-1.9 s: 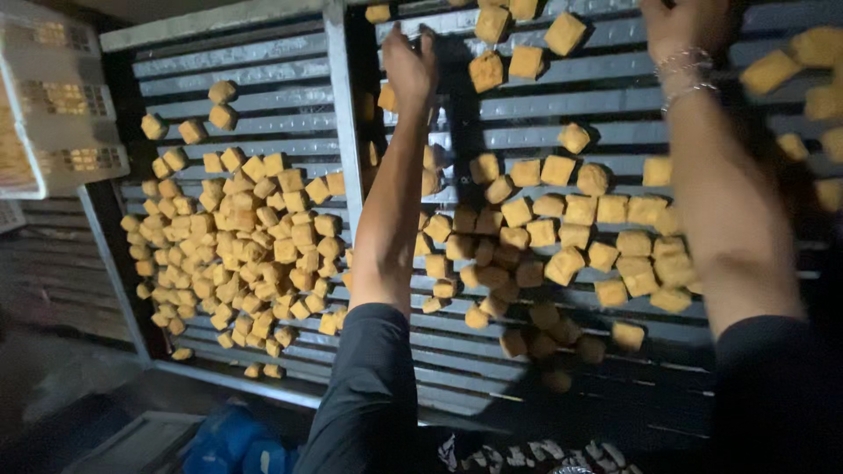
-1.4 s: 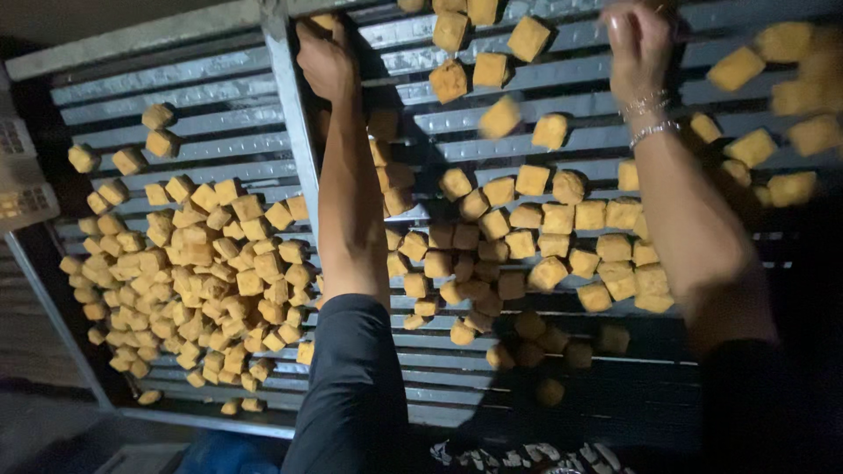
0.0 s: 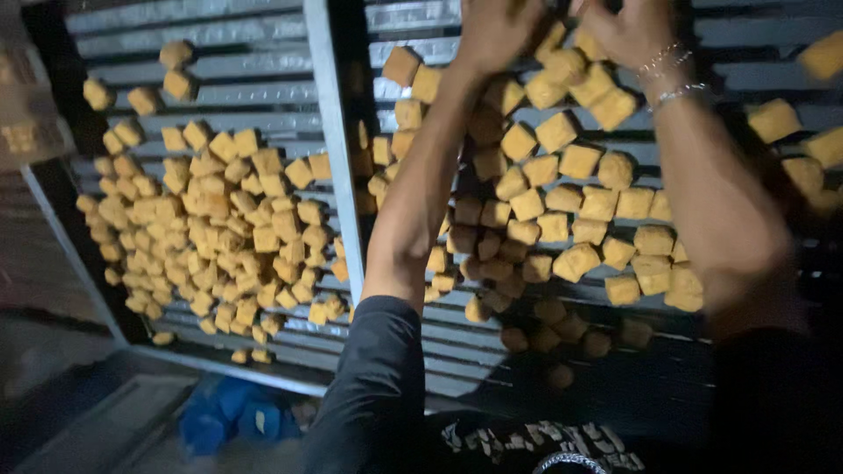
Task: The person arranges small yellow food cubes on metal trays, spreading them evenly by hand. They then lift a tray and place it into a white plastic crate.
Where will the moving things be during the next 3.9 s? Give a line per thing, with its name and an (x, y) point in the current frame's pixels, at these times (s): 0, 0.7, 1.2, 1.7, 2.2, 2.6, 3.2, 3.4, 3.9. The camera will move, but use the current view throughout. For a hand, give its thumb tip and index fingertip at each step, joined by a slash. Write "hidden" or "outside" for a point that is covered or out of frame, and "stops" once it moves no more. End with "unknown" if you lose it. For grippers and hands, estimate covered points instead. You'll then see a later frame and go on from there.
batch of yellow tofu cubes: (560, 184) (528, 236) (508, 223) (491, 211) (534, 217) (530, 223) (517, 230) (521, 228) (530, 222)
right hand: (566, 33)/(576, 10) (543, 170)/(546, 131) (434, 166)/(421, 123) (388, 137)/(379, 100) (511, 231)/(492, 196) (661, 195)/(675, 177) (592, 180)/(614, 164) (598, 182)/(616, 161) (590, 216)/(612, 182)

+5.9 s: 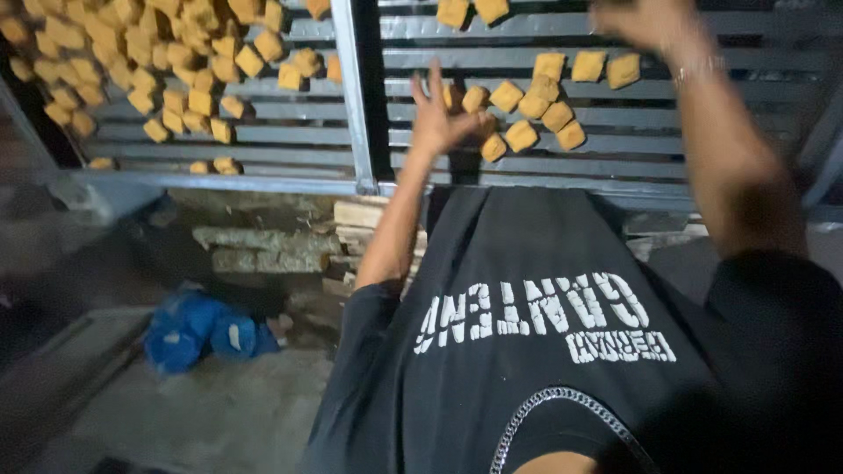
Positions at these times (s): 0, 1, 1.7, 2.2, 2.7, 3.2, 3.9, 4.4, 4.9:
batch of yellow tofu cubes: (533, 105) (476, 50) (542, 123) outside outside outside outside outside outside
left hand: (474, 110)/(428, 54) (480, 74)/(445, 33) (524, 135)/(520, 90) (363, 111)/(302, 102) outside/(434, 19) (434, 10)/(437, 13) (277, 146)/(288, 107) (473, 30)/(456, 34) (468, 33)/(446, 38)
right hand: (597, 69)/outside (473, 76)/(454, 30) (547, 152)/(552, 86) (420, 48)/outside outside outside (310, 50)/outside unknown

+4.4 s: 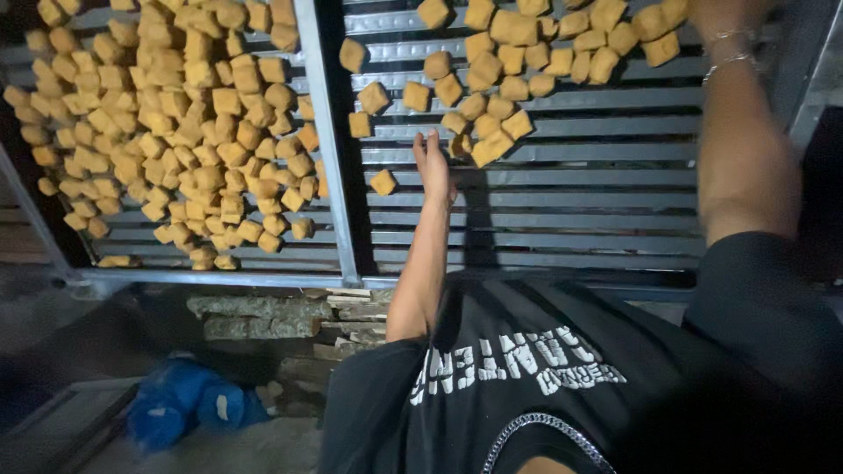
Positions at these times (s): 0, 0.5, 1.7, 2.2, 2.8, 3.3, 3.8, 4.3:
batch of yellow tofu cubes: (527, 59) (521, 66) (457, 82) (434, 81) (412, 79) (364, 80) (364, 68) (382, 136)
left hand: (431, 129)/(420, 129) (426, 133)/(411, 133) (433, 86)/(448, 77) (373, 157)/(378, 155) (388, 118)/(409, 118) (336, 99)/(354, 80) (383, 120)/(375, 125) (386, 151)/(394, 132)

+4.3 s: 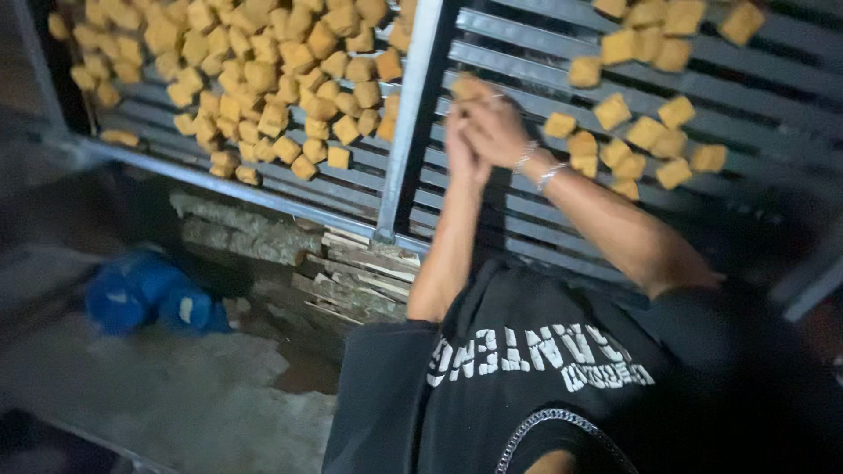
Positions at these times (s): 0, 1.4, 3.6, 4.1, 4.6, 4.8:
batch of yellow tofu cubes: (472, 95) (601, 136) (616, 30) (656, 100) (656, 100) (664, 108)
left hand: (456, 108)/(468, 90) (578, 144)/(601, 99) (558, 21)/(601, 40) (276, 129)/(269, 113) (497, 43)/outside (503, 17)/outside
right hand: (460, 120)/(453, 107) (585, 165)/(598, 115) (551, 63)/(572, 36) (383, 35)/outside (726, 40)/(759, 20) (640, 120)/(662, 69)

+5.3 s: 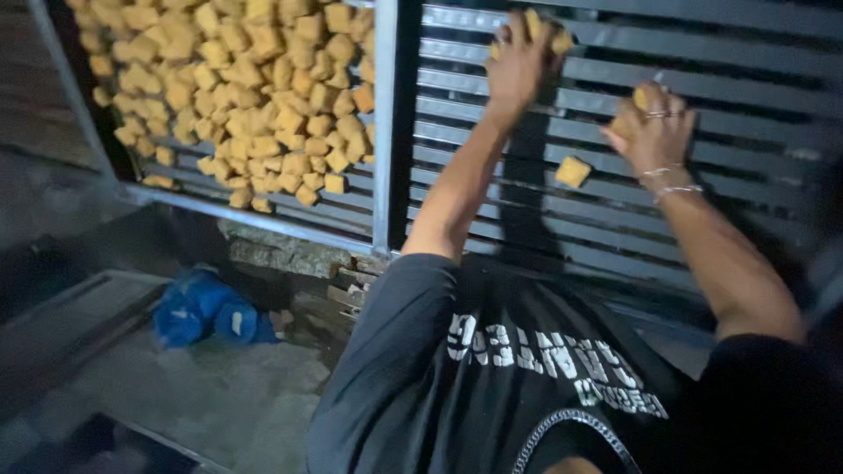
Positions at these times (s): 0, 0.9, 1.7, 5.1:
batch of yellow tofu cubes: (635, 112) (621, 153) outside hidden
yellow tofu cube: (572, 171) (572, 171) (532, 52) hidden
left hand: (557, 45)/(552, 7) (415, 112)/(384, 101) (543, 94)/(563, 29) (402, 145)/(384, 144)
right hand: (608, 138)/(627, 107) (620, 100)/(661, 52) outside unknown

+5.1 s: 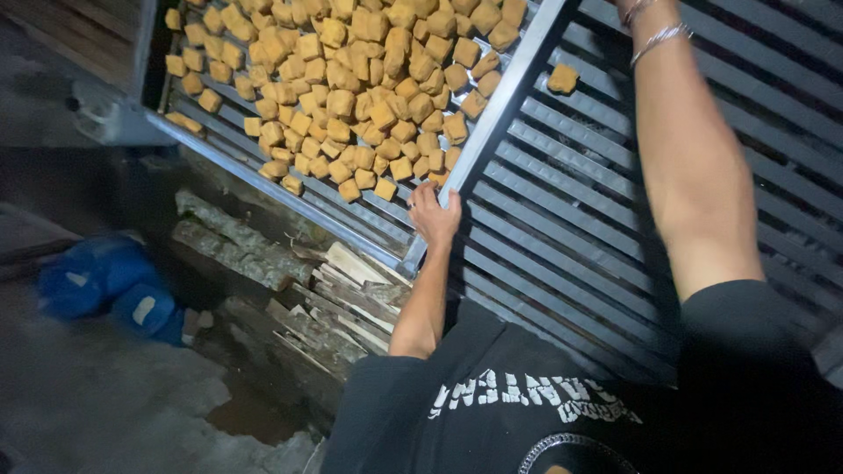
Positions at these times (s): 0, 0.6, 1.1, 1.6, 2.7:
large pile of yellow tofu cubes: (356, 79) (356, 79) (356, 79) (356, 79) (370, 146)
left hand: (451, 190)/(435, 183) (471, 189)/(450, 182) (468, 201)/(444, 182) (504, 204)/(483, 169) (333, 131)/(331, 118)

